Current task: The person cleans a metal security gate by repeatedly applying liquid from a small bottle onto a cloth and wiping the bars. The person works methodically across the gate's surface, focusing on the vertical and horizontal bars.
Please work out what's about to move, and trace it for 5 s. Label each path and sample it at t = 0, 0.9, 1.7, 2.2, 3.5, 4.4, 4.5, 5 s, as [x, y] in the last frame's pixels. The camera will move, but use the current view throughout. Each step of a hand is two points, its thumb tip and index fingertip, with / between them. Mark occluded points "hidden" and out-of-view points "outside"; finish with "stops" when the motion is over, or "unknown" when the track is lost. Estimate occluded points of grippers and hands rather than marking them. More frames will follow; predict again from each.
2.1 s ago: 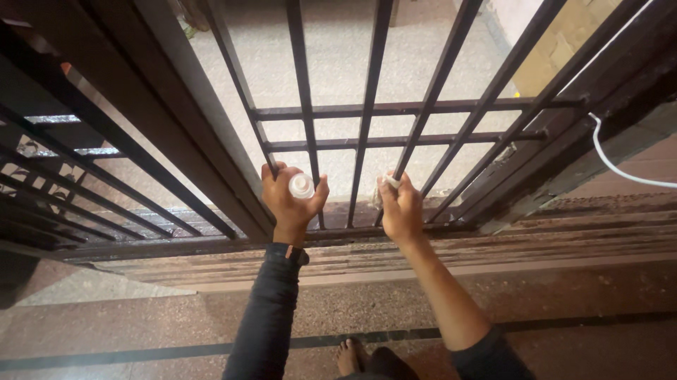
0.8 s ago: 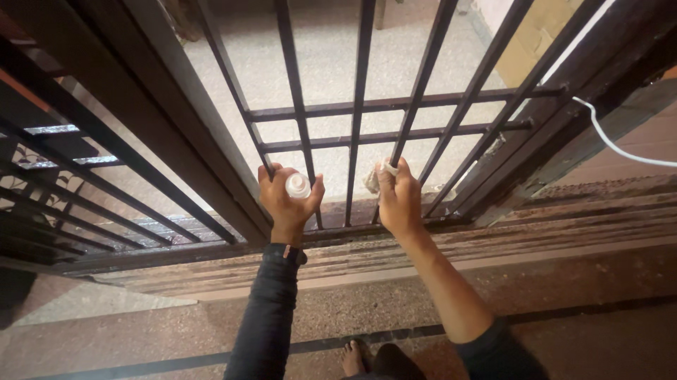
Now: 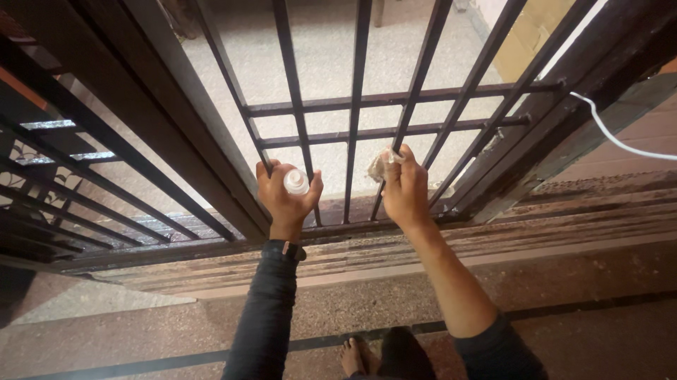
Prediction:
small beige cloth: [382, 165] [384, 206] [339, 186] [342, 187] [339, 185] [342, 160] [342, 156] [418, 168]
right hand: [387, 152]/[383, 159] [384, 206]/[388, 191] [339, 180]/[339, 181] [337, 188]/[345, 166] [337, 180]/[335, 181] [341, 156]/[341, 152] [342, 156]/[342, 147] [411, 174]/[412, 159]

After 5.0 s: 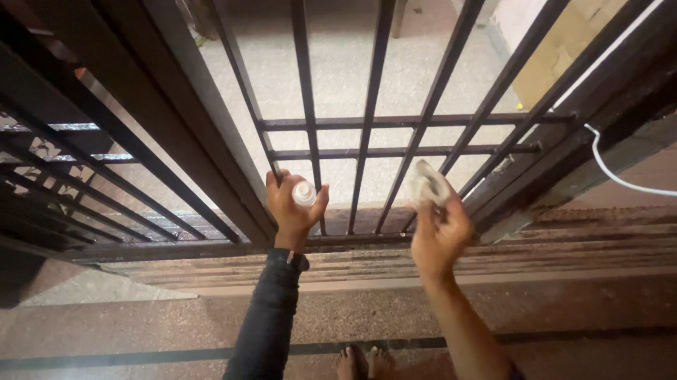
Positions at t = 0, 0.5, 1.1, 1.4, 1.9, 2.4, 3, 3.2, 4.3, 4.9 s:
small beige cloth: [427, 185] [387, 186] [375, 223] [395, 168] [378, 207] [383, 216] [378, 211] [372, 224] [432, 174] [399, 224]
right hand: [420, 190]/[423, 175] [388, 180]/[384, 185] [378, 222]/[375, 211] [401, 166]/[391, 163] [381, 202]/[377, 205] [385, 212]/[383, 203] [379, 207]/[379, 209] [373, 223]/[373, 220] [438, 165]/[438, 165] [402, 224]/[402, 219]

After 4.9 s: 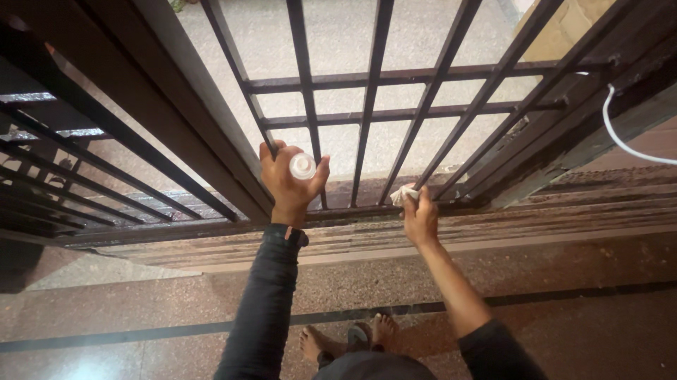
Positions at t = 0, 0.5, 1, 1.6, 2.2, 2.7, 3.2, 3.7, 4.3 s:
small beige cloth: [404, 194] [409, 204] [409, 199] [407, 213] [379, 205] [382, 203] [378, 222] [350, 215] [375, 226]
right hand: [407, 194]/[407, 189] [421, 213]/[416, 192] [419, 203]/[413, 193] [412, 219]/[413, 208] [392, 212]/[377, 187] [391, 209]/[382, 189] [376, 224]/[382, 214] [359, 217]/[361, 186] [369, 229]/[380, 204]

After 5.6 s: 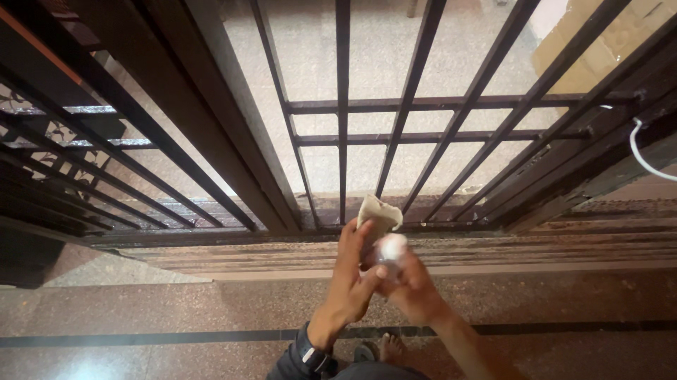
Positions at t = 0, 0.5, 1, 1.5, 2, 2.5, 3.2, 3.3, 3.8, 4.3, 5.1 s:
small clear spray bottle: [387, 261] [484, 198] [468, 183] stops
small beige cloth: [378, 215] [313, 203] [332, 162] [331, 177] [349, 186] [343, 165] [347, 156] [346, 159] [346, 195] [346, 205] [346, 170]
left hand: [383, 263]/[372, 221] [317, 195]/[304, 195] [310, 171]/[331, 147] [322, 176]/[331, 157] [359, 194]/[346, 178] [345, 170]/[355, 161] [353, 155]/[356, 156] [352, 160]/[355, 167] [350, 195]/[352, 198] [350, 206]/[351, 207] [353, 169]/[352, 172]
right hand: [371, 284]/[372, 262] [442, 189]/[453, 179] [430, 176]/[444, 170] stops

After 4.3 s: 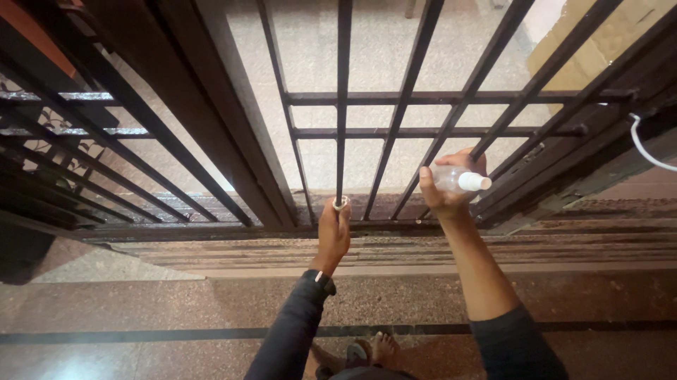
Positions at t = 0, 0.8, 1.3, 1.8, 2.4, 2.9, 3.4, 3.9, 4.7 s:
small beige cloth: [342, 203] [342, 167] [341, 206] [341, 166] [343, 185] [323, 220] [280, 114] [284, 63] [288, 66]
left hand: [347, 204]/[347, 204] [349, 166]/[348, 169] [347, 204]/[346, 207] [348, 176]/[347, 159] [349, 183]/[348, 185] [318, 219]/[328, 210] [277, 122]/[268, 91] [280, 88]/[256, 38] [290, 66]/[281, 38]

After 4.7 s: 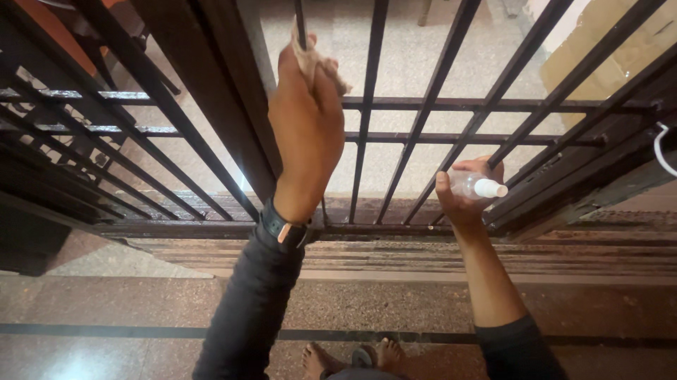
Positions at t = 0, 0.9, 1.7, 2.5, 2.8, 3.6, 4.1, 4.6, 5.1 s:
small beige cloth: [316, 63] [318, 140] [326, 215] [321, 155] [320, 163] [324, 194] [326, 217] [352, 206] [360, 162]
left hand: [319, 63]/[312, 36] [323, 144]/[316, 122] [333, 220]/[324, 208] [323, 161]/[311, 139] [328, 163]/[315, 146] [328, 192]/[322, 182] [328, 218]/[321, 207] [357, 209]/[350, 196] [371, 156]/[372, 158]

